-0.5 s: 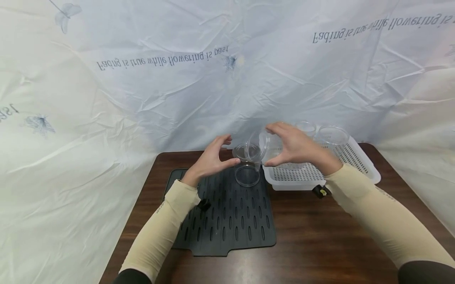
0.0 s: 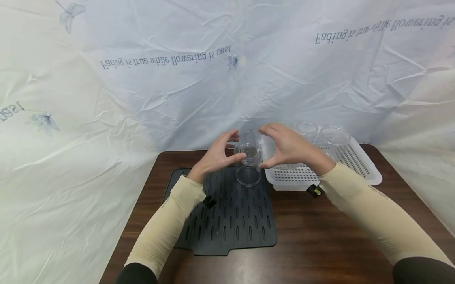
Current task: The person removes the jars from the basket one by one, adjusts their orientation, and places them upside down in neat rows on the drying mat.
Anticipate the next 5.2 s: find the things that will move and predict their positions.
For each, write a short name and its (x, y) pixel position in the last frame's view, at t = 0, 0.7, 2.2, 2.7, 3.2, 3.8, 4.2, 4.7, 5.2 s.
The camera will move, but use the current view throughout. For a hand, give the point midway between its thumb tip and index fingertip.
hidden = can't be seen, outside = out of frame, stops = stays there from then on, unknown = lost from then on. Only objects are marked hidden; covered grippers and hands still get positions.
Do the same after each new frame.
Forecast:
right hand: (260, 148) (254, 151) (272, 121) (285, 120) (290, 126) (287, 133) stops

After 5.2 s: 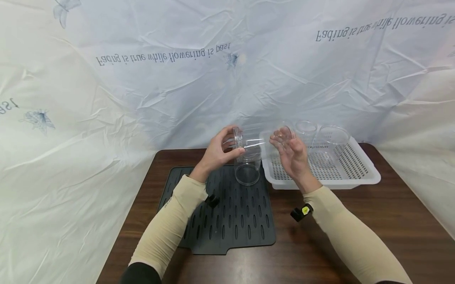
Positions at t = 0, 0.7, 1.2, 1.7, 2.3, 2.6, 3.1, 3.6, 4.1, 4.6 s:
wide clear plastic jar: (262, 141) (262, 137) (263, 138) (262, 141) (259, 145) (258, 149) (254, 158) (250, 162) (246, 168) (245, 173)
left hand: (243, 136) (239, 137) (231, 143) (223, 150) (217, 159) (216, 163) (215, 167) (214, 170) (212, 173) (211, 175)
right hand: (285, 135) (286, 128) (288, 125) (282, 127) (274, 132) (271, 135) (261, 144) (253, 150) (247, 157) (244, 163)

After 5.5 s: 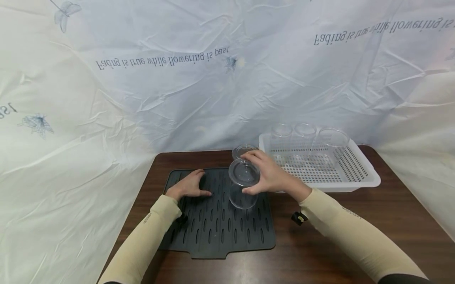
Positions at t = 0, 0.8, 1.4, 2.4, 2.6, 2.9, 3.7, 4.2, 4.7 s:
right hand: (243, 174) (246, 180) (248, 180) (262, 155) (272, 142) (290, 126) (315, 116) (319, 119) (315, 121)

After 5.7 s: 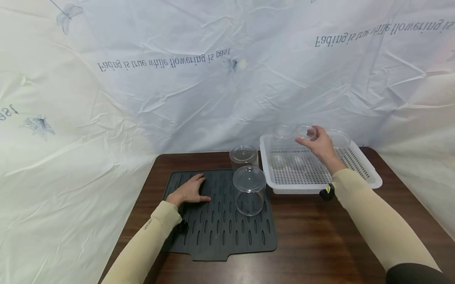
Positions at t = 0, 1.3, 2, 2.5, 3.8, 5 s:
right hand: (308, 131) (305, 136) (306, 133) (308, 130) (300, 126) (280, 129)

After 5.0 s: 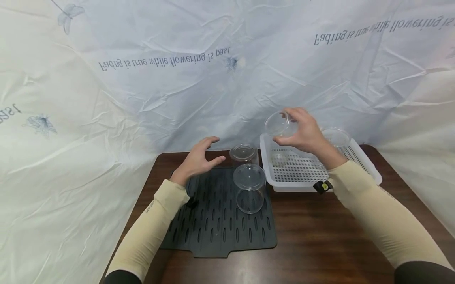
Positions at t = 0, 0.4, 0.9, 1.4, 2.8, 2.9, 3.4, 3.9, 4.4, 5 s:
tall narrow clear plastic jar: (296, 140) (287, 141) (279, 141) (273, 140) (267, 140) (267, 139) (268, 140) (266, 140) stops
left hand: (223, 148) (227, 144) (230, 138) (235, 136) (247, 137) (247, 138) (248, 140) (245, 139) (244, 138) (240, 138)
right hand: (279, 127) (272, 130) (263, 133) (257, 135) (248, 140) (248, 141) (247, 143) (245, 143) (244, 142) (250, 135)

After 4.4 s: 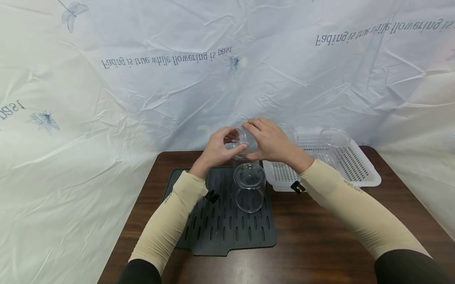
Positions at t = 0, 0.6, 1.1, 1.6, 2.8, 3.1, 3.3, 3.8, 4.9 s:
tall narrow clear plastic jar: (266, 138) (265, 138) (264, 139) (264, 139) (263, 137) (264, 138) (265, 137) (267, 137) (276, 132)
left hand: (245, 138) (241, 137) (240, 138) (239, 136) (238, 134) (239, 135) (240, 136) (241, 137) (231, 138)
right hand: (245, 141) (251, 134) (269, 120) (287, 115) (289, 129) (290, 131) (291, 131) (292, 130) (305, 120)

